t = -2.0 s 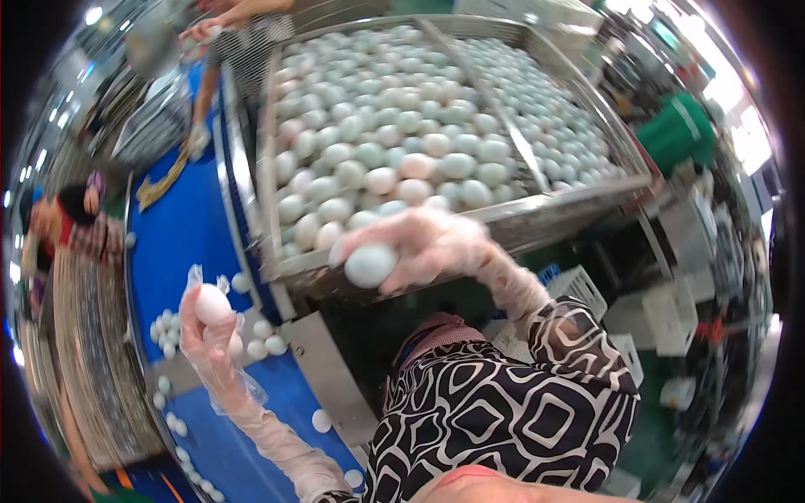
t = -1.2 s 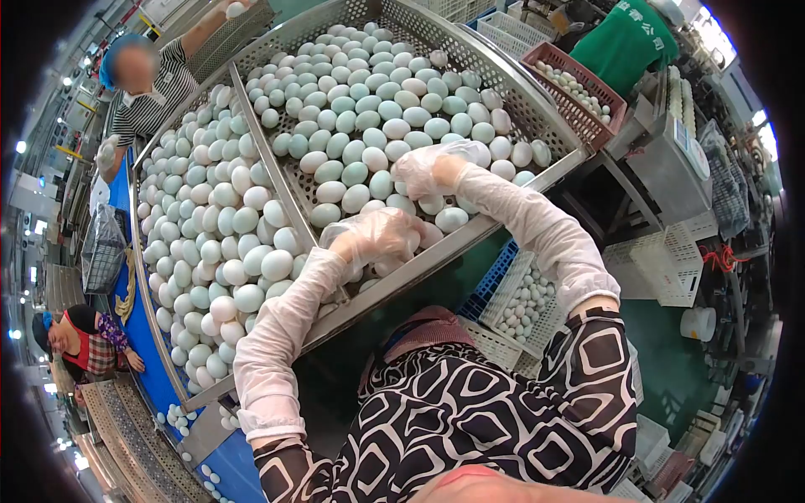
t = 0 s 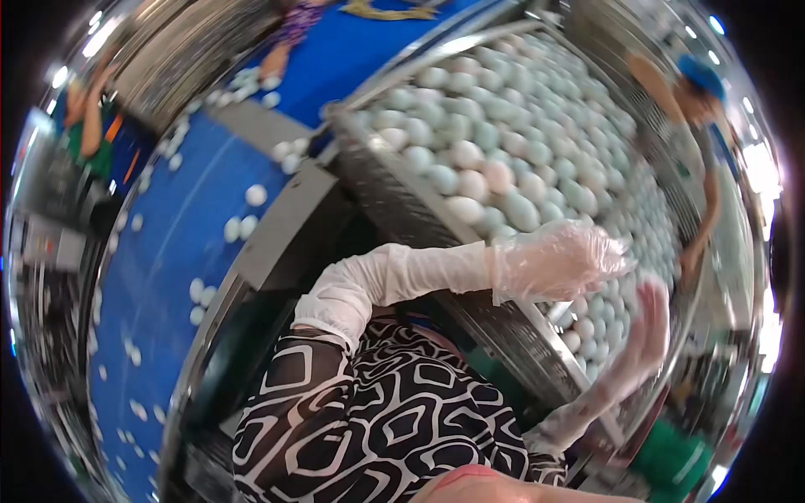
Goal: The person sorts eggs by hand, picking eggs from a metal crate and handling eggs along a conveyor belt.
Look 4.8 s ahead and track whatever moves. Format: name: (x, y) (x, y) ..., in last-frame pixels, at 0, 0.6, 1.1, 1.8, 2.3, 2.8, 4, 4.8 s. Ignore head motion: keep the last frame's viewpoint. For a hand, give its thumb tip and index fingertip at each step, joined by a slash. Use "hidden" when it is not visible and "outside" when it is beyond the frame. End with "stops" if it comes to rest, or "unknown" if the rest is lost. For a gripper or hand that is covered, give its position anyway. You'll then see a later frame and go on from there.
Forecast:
white duck egg: hidden (187, 266) (198, 256) (203, 240) (332, 96) (637, 342) hidden hidden
pale blue duck egg: hidden hidden hidden hidden (306, 143) (616, 331) (609, 305) (608, 262)
pale green duck egg: hidden (211, 209) (221, 201) (233, 191) (450, 263) hidden hidden hidden
white duck egg: hidden (225, 192) (246, 201) hidden hidden hidden hidden hidden
left hand: (593, 277)/(617, 264) (192, 265)/(173, 256) (203, 258)/(190, 243) (209, 240)/(198, 231) (323, 100)/(353, 76) (636, 355)/(639, 344) (636, 315)/(624, 313) (639, 248)/(624, 254)
right hand: (645, 310)/(654, 285) (225, 219)/(216, 204) (225, 193)/(220, 190) (237, 199)/(236, 192) (418, 292)/(452, 230) (627, 395)/(635, 390) (625, 322)/(628, 304) (614, 298)/(628, 281)

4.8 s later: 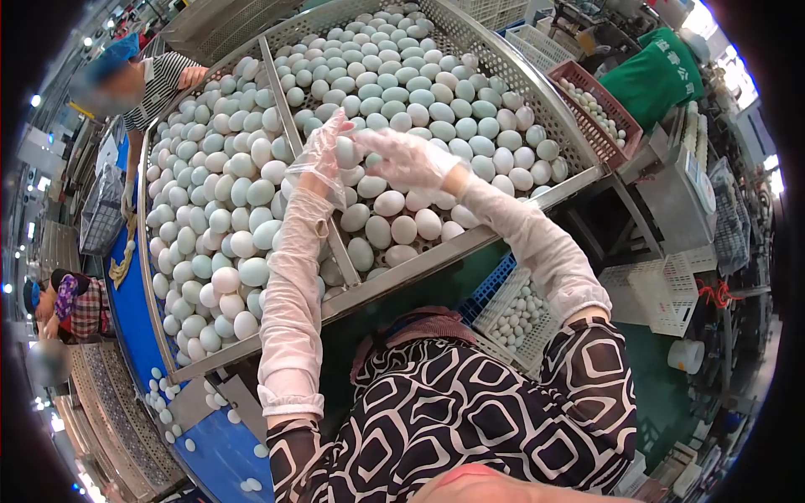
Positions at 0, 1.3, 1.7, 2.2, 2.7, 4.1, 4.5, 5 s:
pale green duck egg: hidden hidden hidden hidden hidden (217, 488) (152, 373) (382, 171)
pale blue duck egg: hidden hidden hidden hidden hidden (230, 494) (167, 405) (364, 203)
pale green duck egg: hidden hidden hidden hidden hidden (202, 473) (244, 368) (455, 175)
pale blue duck egg: hidden hidden (224, 455) (224, 455) (224, 462) (243, 447) (355, 338) hidden
left hand: (337, 111)/(349, 123) (205, 441)/(197, 444) (262, 491)/outside (217, 442)/(208, 450) outside (212, 491)/(211, 481) (143, 380)/(144, 345) (396, 174)/(395, 161)
right hand: (371, 170)/(358, 145) (231, 453)/(226, 443) (250, 465)/(238, 463) (211, 426)/(202, 423) (217, 477)/(209, 476) (206, 481)/(200, 473) (261, 394)/(228, 346) (456, 185)/(454, 170)

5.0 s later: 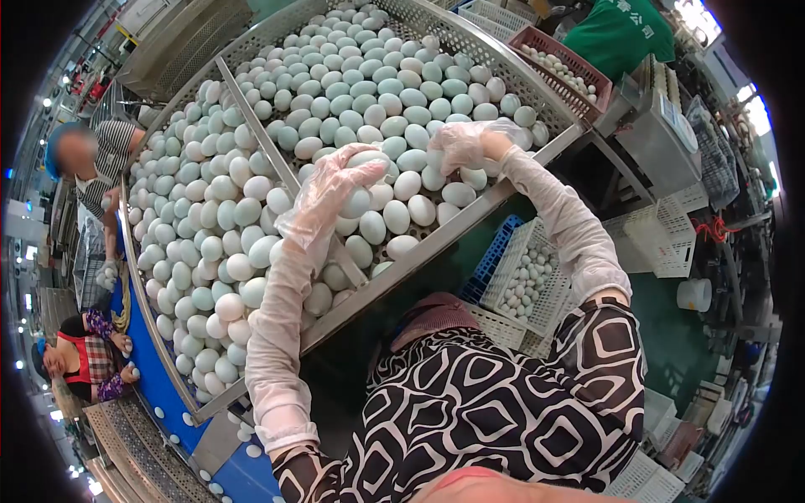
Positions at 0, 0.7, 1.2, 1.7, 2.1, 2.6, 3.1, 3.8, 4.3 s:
pale blue duck egg: (355, 201) (371, 195) (372, 191) (371, 194) (367, 180) (337, 151) hidden hidden hidden
left hand: (382, 166)/(378, 153) (391, 162)/(385, 153) (390, 161)/(384, 154) (389, 162)/(384, 153) (370, 135)/(380, 139) (330, 127)/(341, 132) (272, 176)/(283, 164) (249, 245)/(264, 221) (294, 206)/(302, 193)
right hand: (442, 166)/(436, 153) (432, 145)/(439, 139) (415, 89)/(418, 86) (430, 93)/(431, 83) (387, 156)/(360, 137) (399, 140)/(388, 117) (389, 231)/(370, 210) (391, 131)/(382, 118) (441, 53)/(445, 39)

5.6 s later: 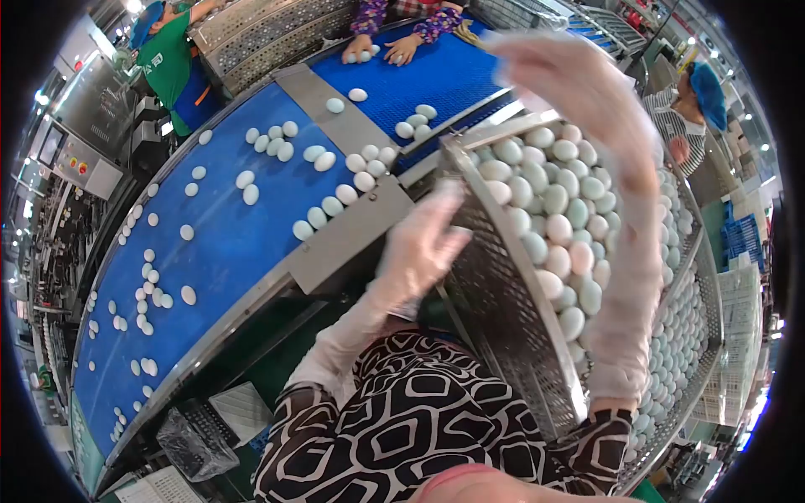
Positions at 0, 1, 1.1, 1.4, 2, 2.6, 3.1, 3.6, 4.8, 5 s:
pale green duck egg: hidden hidden hidden hidden hidden hidden (303, 115) (678, 350) (669, 341) (668, 343)
pale blue duck egg: hidden hidden hidden hidden (155, 261) (197, 216) (282, 147) (656, 346) (649, 340) (650, 341)
pinkish white duck egg: hidden hidden hidden hidden hidden (162, 244) (347, 161) (637, 393) hidden hidden
left hand: (463, 236)/(459, 198) (363, 165)/(350, 135) (368, 154)/(358, 127) (333, 133)/(324, 116) (166, 257)/(148, 255) (185, 255)/(168, 242) (298, 112)/(318, 100) (678, 356)/(680, 350) (669, 350)/(669, 343) (670, 351)/(669, 344)
right hand: (510, 69)/(490, 43) (363, 116)/(367, 104) (366, 108)/(370, 97) (324, 102)/(328, 89) (198, 210)/(190, 199) (163, 247)/(161, 243) (339, 189)/(343, 141) (632, 398)/(643, 383) (584, 414)/(585, 410) (590, 413)/(588, 411)

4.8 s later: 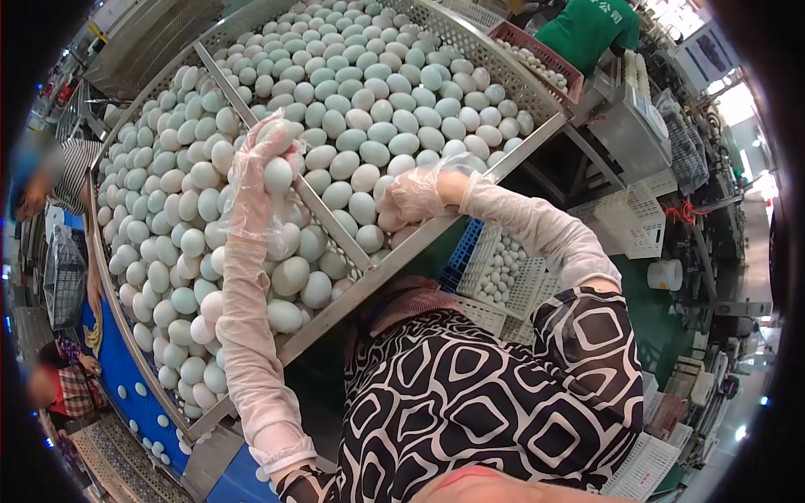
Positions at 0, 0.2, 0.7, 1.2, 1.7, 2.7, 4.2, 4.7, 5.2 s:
pale green duck egg: (275, 133) (278, 134) (276, 133) (275, 132) (350, 122) hidden hidden hidden hidden
pale blue duck egg: hidden hidden hidden hidden hidden hidden outside outside (233, 321)
white duck egg: hidden hidden hidden hidden hidden hidden (237, 502) outside (368, 189)
left hand: (284, 134)/(284, 121) (285, 134)/(285, 122) (285, 130)/(286, 118) (284, 132)/(283, 121) (365, 132)/(360, 125) (248, 476)/(235, 484) outside outside (260, 342)/(231, 295)
right hand: (402, 221)/(398, 214) (397, 219)/(398, 214) (496, 132)/(499, 132) (426, 81)/(424, 71) (365, 111)/(344, 106) (291, 477)/(283, 473) (240, 501)/(236, 502) outside (368, 218)/(342, 174)

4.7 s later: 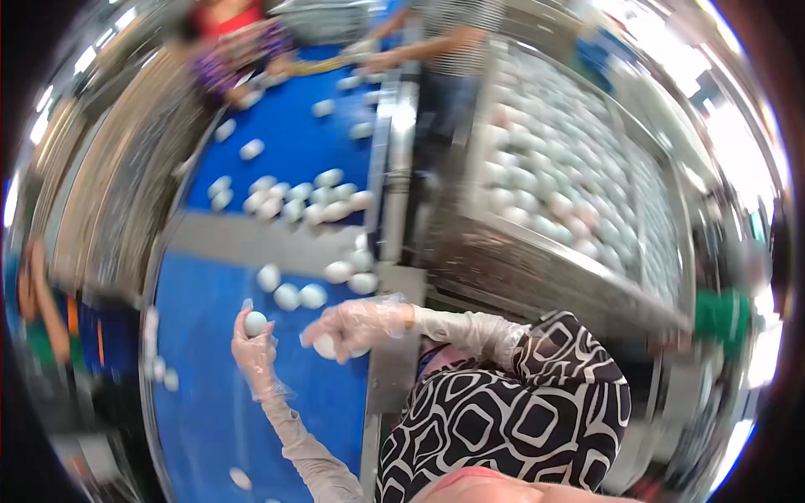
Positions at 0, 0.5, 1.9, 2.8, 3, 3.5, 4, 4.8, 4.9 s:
pale blue duck egg: (255, 324) (656, 238) hidden hidden hidden hidden hidden hidden hidden
white duck egg: (327, 345) (670, 263) hidden hidden hidden hidden hidden hidden hidden
left hand: (272, 326)/(253, 309) (653, 254)/(663, 234) (638, 265)/(646, 252) (641, 253)/(642, 251) (654, 263)/(660, 258) (638, 265)/(646, 255) (644, 259)/(643, 255) (295, 432)/(268, 441) (284, 432)/(258, 442)
right hand: (345, 359)/(311, 344) (662, 270)/(669, 250) (605, 180)/(600, 176) (646, 276)/(640, 270) (653, 249)/(649, 241) (611, 170)/(609, 169) (671, 149)/(668, 134) (269, 315)/(252, 300) (268, 330)/(255, 318)

